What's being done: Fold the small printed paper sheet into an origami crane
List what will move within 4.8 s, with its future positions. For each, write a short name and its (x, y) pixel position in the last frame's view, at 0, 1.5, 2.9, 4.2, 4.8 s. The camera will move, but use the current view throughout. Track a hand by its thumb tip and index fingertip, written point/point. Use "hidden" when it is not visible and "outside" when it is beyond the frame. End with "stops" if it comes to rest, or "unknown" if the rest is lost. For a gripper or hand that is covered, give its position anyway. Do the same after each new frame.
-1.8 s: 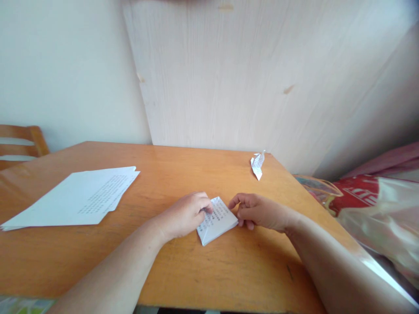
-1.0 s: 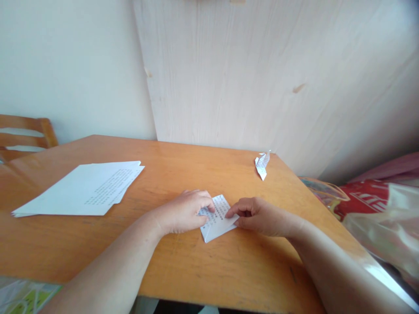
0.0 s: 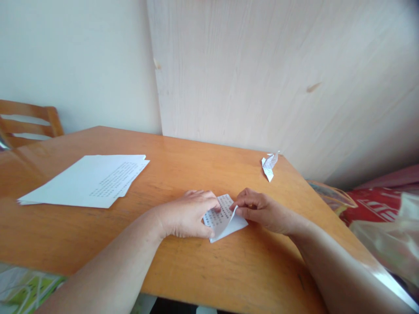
left hand: (212, 236)/(221, 216) (212, 237)/(221, 214) (209, 235)/(228, 219) (209, 233)/(226, 226) (211, 233)/(225, 223)
right hand: (237, 212)/(235, 218) (233, 210)/(237, 213) (233, 209)/(235, 211) (230, 223)/(226, 228) (228, 223)/(226, 228)

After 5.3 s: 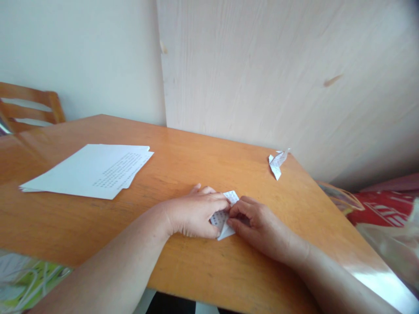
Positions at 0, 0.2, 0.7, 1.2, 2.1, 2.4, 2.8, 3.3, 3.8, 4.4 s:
left hand: (217, 232)/(230, 219) (217, 232)/(229, 218) (218, 233)/(227, 218) (218, 234)/(231, 213) (219, 234)/(232, 204) (218, 234)/(230, 212) (220, 233)/(232, 211) (219, 233)/(234, 218) stops
right hand: (234, 220)/(233, 225) (235, 220)/(232, 224) (234, 220)/(232, 223) (236, 219)/(231, 218) (236, 218)/(231, 215) (235, 218)/(230, 215) (233, 219)/(228, 213) (231, 220)/(230, 215) (244, 214)/(236, 212) (241, 218)/(237, 223)

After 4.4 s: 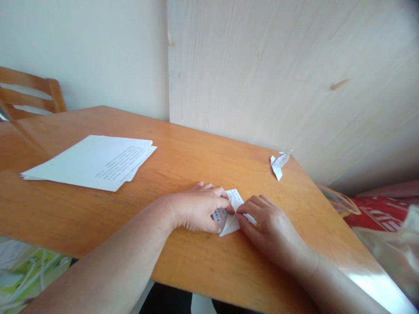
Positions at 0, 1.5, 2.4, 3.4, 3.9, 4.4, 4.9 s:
left hand: (219, 231)/(234, 217) (220, 233)/(237, 217) (220, 234)/(237, 217) (218, 234)/(237, 216) (227, 228)/(236, 216) stops
right hand: (243, 216)/(238, 220) (241, 243)/(226, 241) (238, 254)/(227, 245) (234, 260)/(223, 245) (230, 281)/(223, 244) (246, 221)/(242, 228) (234, 223)/(240, 220)

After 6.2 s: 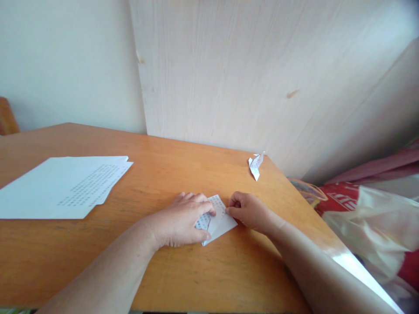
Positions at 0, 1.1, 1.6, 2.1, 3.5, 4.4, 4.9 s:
left hand: (207, 238)/(214, 219) (206, 237)/(213, 220) (218, 236)/(219, 219) (209, 219)/(221, 218) (201, 225)/(207, 221) (207, 227)/(208, 230) (212, 218)/(209, 223)
right hand: (231, 211)/(232, 212) (227, 212)/(221, 218) (232, 208)/(224, 211) (229, 213)/(224, 215) (230, 223)/(229, 230) (235, 224)/(228, 232) (237, 226)/(228, 230)

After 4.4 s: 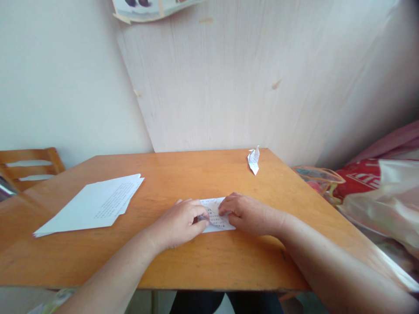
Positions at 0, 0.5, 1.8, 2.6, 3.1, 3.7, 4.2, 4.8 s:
left hand: (206, 222)/(209, 225) (210, 214)/(209, 219) (206, 214)/(201, 220) (208, 210)/(205, 213) (207, 210)/(205, 214) (207, 212)/(206, 212) (209, 211)/(210, 219) (222, 221)/(212, 214)
right hand: (231, 217)/(226, 224) (234, 218)/(226, 223) (235, 225)/(237, 232) (237, 223)/(232, 223) stops

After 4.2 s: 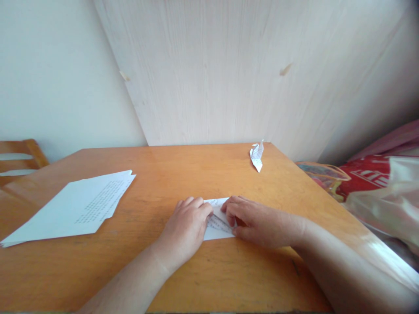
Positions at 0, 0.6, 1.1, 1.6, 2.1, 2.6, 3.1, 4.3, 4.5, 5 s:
left hand: (208, 215)/(210, 222) (223, 225)/(212, 217) (224, 225)/(211, 217) (224, 226)/(210, 216) (217, 222)/(205, 213) (207, 220)/(200, 211) (201, 217)/(205, 217) (213, 224)/(210, 222) (216, 224)/(211, 221) (221, 226)/(213, 219)

